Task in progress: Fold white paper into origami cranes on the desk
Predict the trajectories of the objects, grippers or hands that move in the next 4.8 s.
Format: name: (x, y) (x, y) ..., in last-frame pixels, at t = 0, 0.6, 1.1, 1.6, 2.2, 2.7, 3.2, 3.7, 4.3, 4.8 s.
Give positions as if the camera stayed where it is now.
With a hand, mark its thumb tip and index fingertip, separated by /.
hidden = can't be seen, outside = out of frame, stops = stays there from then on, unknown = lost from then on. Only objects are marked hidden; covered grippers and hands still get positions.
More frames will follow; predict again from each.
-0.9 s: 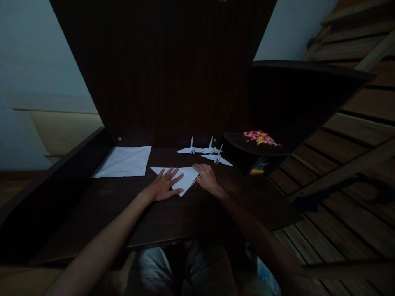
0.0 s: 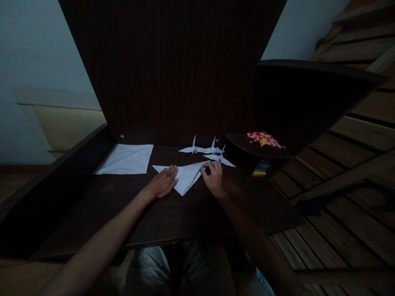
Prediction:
left hand: (178, 180)/(179, 170) (177, 178)/(176, 176) (177, 184)/(180, 178) (182, 185)/(178, 177) (182, 185)/(180, 178) (181, 185)/(180, 178) (182, 185)/(180, 178) (181, 183)/(180, 177) stops
right hand: (202, 167)/(203, 169) (192, 175)/(193, 170) (195, 174)/(199, 179) (192, 153)/(196, 151) (194, 150)/(194, 148) (195, 149)/(194, 148) (197, 149)/(196, 148) (196, 163)/(198, 168) (203, 170)/(200, 170) (194, 149)/(199, 147)

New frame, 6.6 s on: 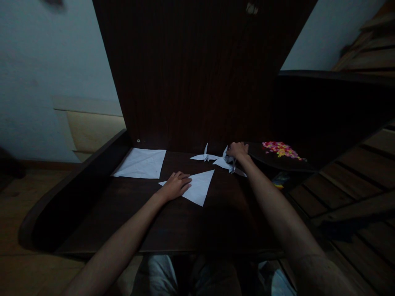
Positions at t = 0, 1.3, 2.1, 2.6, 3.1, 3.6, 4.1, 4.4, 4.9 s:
left hand: (190, 185)/(193, 181) (191, 185)/(192, 182) (190, 184)/(192, 182) (190, 190)/(192, 180) (191, 193)/(192, 179) stops
right hand: (228, 152)/(230, 150) (228, 154)/(228, 152) (214, 166)/(212, 168) (210, 185)/(210, 183) (206, 187)/(201, 188) (198, 192)/(197, 194) (197, 193)/(198, 198) (199, 185)/(199, 178) (195, 183)/(195, 178)

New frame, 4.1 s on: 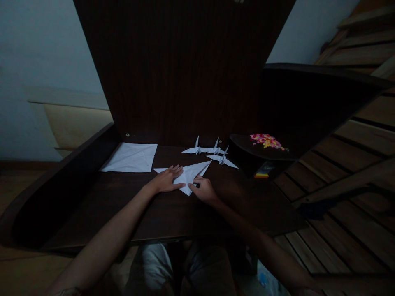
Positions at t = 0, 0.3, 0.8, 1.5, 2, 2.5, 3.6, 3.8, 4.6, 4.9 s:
white paper being folded: (189, 176) (188, 176) (188, 177) (185, 179) (186, 178) (187, 180) (182, 179) (181, 179) (183, 180) (184, 182)
left hand: (185, 186)/(186, 172) (185, 187)/(185, 172) (185, 186)/(185, 171) (184, 194)/(182, 160) (182, 191)/(186, 170) (183, 178)/(186, 173) (179, 181)/(181, 162) (177, 176)/(183, 164) (176, 179)/(184, 174) (176, 180)/(184, 174)
right hand: (189, 185)/(190, 189) (190, 177)/(191, 171) (187, 175)/(187, 171) (183, 180)/(177, 181) (183, 191)/(182, 192) (198, 216)/(189, 206) (175, 182)/(178, 168) (175, 183)/(178, 168) (179, 189)/(184, 172) (183, 195)/(184, 176)

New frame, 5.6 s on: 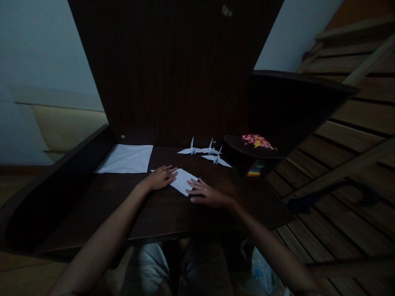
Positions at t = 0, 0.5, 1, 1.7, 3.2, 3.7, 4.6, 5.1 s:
left hand: (175, 179)/(179, 175) (176, 180)/(180, 174) (178, 184)/(180, 175) (179, 187)/(181, 169) (176, 172)/(175, 162) (177, 173)/(175, 163) (174, 175)/(176, 167) (177, 178)/(176, 175)
right hand: (192, 202)/(184, 192) (182, 179)/(177, 172) (182, 177)/(183, 169) (183, 170)/(181, 168) (190, 172)/(188, 173) (191, 170)/(190, 170) (186, 174)/(188, 171) (183, 177)/(187, 174)

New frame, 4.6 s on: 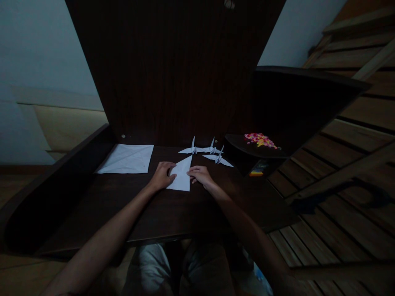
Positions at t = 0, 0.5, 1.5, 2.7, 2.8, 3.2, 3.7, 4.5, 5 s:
left hand: (175, 175)/(177, 167) (178, 178)/(177, 175) (172, 177)/(174, 162) (172, 177)/(174, 163) (172, 177)/(174, 163) (169, 175)/(174, 167) (176, 173)/(177, 169) (166, 177)/(179, 168) (166, 176)/(178, 168)
right hand: (187, 174)/(189, 171) (184, 177)/(188, 174) (180, 180)/(180, 177) (179, 183)/(177, 175) (180, 184)/(177, 175) (176, 191)/(174, 181) (174, 197)/(176, 185) (181, 196)/(177, 180) (182, 192)/(179, 180)

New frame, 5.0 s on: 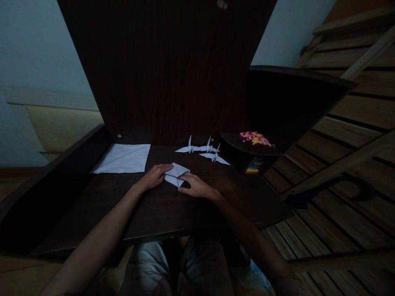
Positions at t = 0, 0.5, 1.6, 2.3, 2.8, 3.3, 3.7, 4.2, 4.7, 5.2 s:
left hand: (163, 175)/(175, 167) (171, 177)/(175, 167) (172, 178)/(175, 167) (170, 179)/(175, 169) (175, 189)/(177, 168) (175, 182)/(175, 168) (177, 184)/(175, 168) (179, 184)/(173, 171) (180, 184)/(169, 173) (179, 184)/(165, 175)
right hand: (179, 190)/(175, 179) (178, 186)/(175, 183) (185, 185)/(180, 186) (176, 175)/(172, 166) (175, 177)/(173, 166) (175, 177)/(172, 166) (177, 181)/(176, 167) unknown

